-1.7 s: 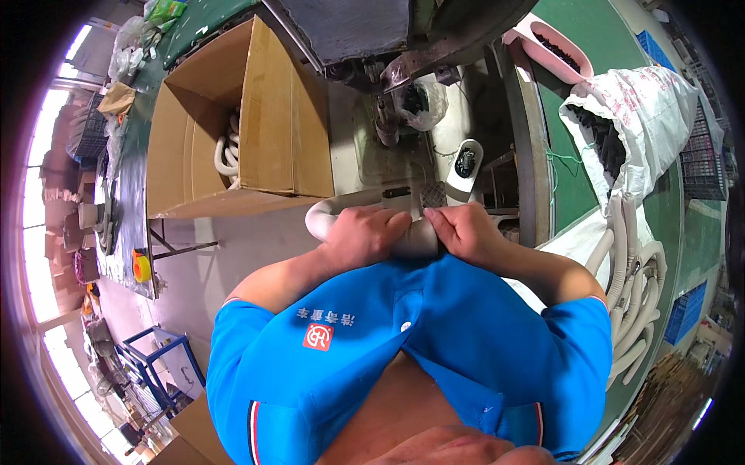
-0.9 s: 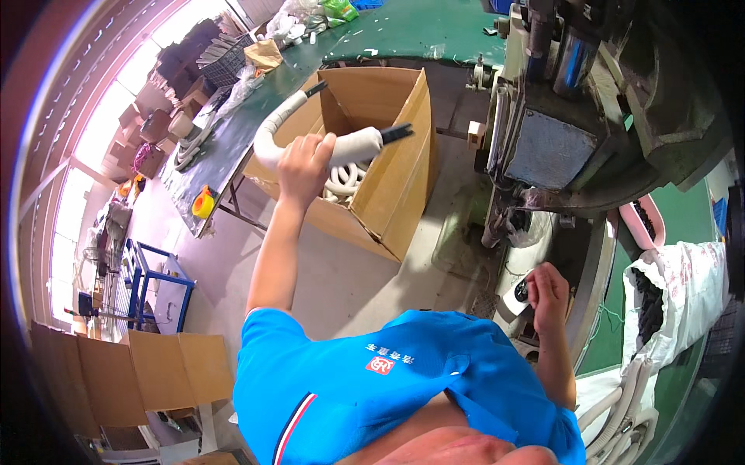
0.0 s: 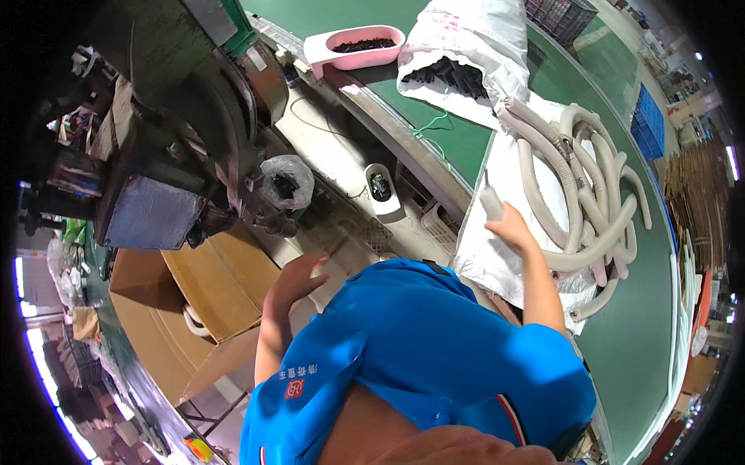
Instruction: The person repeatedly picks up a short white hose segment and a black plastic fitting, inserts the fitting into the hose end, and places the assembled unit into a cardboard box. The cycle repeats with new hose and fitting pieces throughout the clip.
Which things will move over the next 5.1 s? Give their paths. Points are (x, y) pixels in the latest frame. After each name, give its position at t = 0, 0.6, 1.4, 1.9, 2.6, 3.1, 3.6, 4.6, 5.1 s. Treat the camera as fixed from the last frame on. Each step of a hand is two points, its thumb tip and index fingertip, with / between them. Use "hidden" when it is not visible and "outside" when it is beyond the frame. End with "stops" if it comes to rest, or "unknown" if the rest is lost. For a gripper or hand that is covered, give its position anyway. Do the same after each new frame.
white curved hose segment: (496, 213) (292, 300) (317, 259) (298, 269) (293, 291) (290, 298) (285, 272) (271, 252) (270, 247)
black plastic fitting: hidden hidden (418, 83) (328, 176) (297, 184) (297, 209) (288, 210) (282, 187) (280, 185)
left hand: (327, 279)/(324, 255) (316, 310)/(298, 283) (337, 268)/(315, 243) (315, 276)/(294, 256) (309, 296)/(287, 281) (307, 304)/(285, 287) (296, 281)/(278, 271) (283, 263)/(269, 251) (281, 261)/(268, 248)
right hand: (488, 224)/(496, 210) (437, 107)/(443, 102) (421, 67)/(414, 76) (334, 152)/(336, 152) (300, 167)/(302, 167) (298, 190)/(299, 189) (275, 189)/(283, 197) (293, 185)/(297, 181) (292, 165)/(292, 161)

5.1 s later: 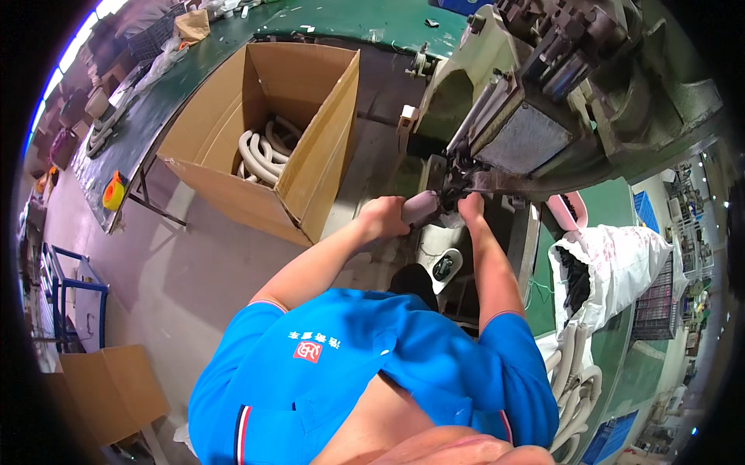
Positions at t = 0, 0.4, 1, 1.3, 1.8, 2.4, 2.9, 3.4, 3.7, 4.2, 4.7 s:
white curved hose segment: (410, 213) (411, 209) (350, 253) (350, 266) (354, 270) (352, 279) (339, 287) (346, 286) (353, 281) (356, 276) (374, 296)
black plastic fitting: (452, 196) (455, 195) (404, 231) (403, 238) (405, 240) (399, 247) (380, 249) (386, 247) (396, 243) (402, 239) (450, 293)
left hand: (404, 230)/(403, 210) (406, 225)/(404, 205) (346, 271)/(349, 252) (351, 283)/(349, 265) (356, 286)/(352, 266) (355, 295)/(351, 277) (344, 303)/(335, 285) (350, 303)/(341, 285) (358, 298)/(350, 281) (364, 294)/(355, 277) (387, 307)/(389, 289)
right hand: (460, 195)/(462, 193) (471, 193)/(468, 191) (479, 201)/(478, 196) (477, 195)/(475, 191) (465, 199)/(459, 192) (438, 214)/(434, 209) (448, 192)/(449, 184) (454, 187)/(457, 179) (454, 187)/(457, 182) (450, 187)/(450, 190) (466, 261)/(438, 276)

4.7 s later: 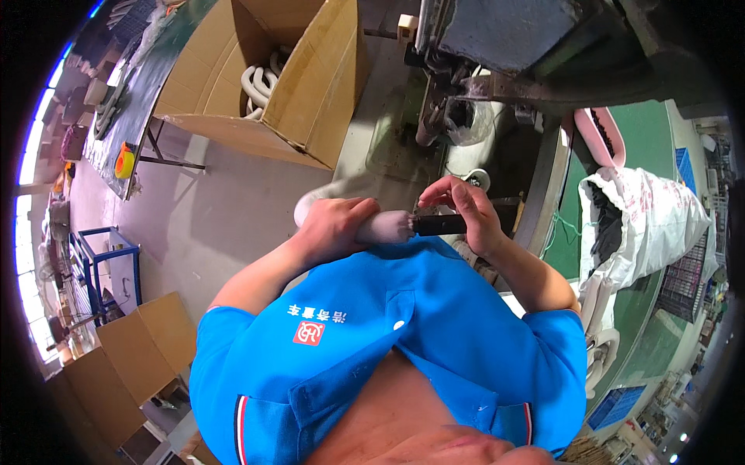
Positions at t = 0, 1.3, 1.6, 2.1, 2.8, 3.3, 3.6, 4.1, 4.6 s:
white curved hose segment: (355, 224) (488, 222) (488, 218) (487, 219) (485, 215) (476, 209) (459, 196) (434, 186) (441, 196)
left hand: (370, 236)/(372, 216) (458, 191)/(467, 152) (519, 257)/(552, 177) (495, 245)/(507, 190) (485, 239)/(500, 180) (485, 242)/(510, 176) (446, 223)/(454, 194) (428, 206)/(427, 184) (431, 214)/(434, 190)
right hand: (454, 187)/(424, 203) (428, 249)/(437, 231) (412, 253)/(419, 229) (518, 236)/(552, 198) (495, 215)/(512, 210) (474, 216)/(491, 219) (543, 190)/(536, 193) (585, 242)/(590, 244) (563, 200)/(543, 197)

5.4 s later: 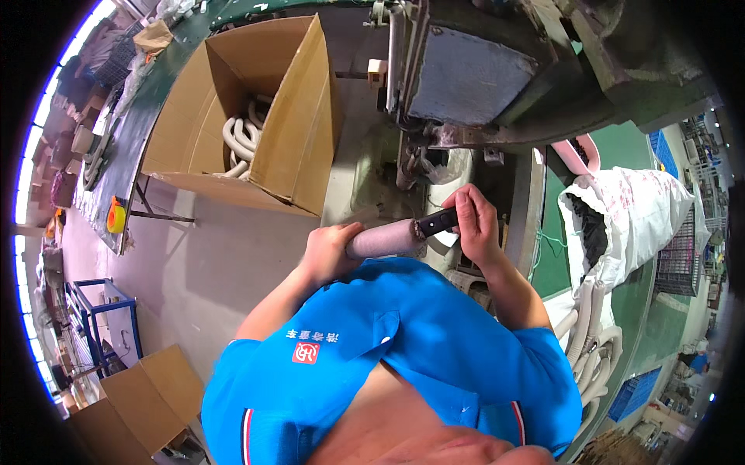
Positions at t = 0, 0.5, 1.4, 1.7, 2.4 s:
white curved hose segment: (370, 243) (369, 182) (376, 177) (375, 177) (358, 209)
black plastic fitting: (440, 221) (430, 145) (431, 150) (430, 150) (438, 203)
left hand: (361, 254)/(363, 234) (358, 203)/(355, 181) (363, 203)/(362, 174) (361, 202)/(361, 174) (340, 230)/(349, 205)
right hand: (462, 192)/(450, 205) (434, 128)/(439, 114) (476, 192)/(465, 201) (484, 232)/(480, 240) (483, 179)/(448, 182)

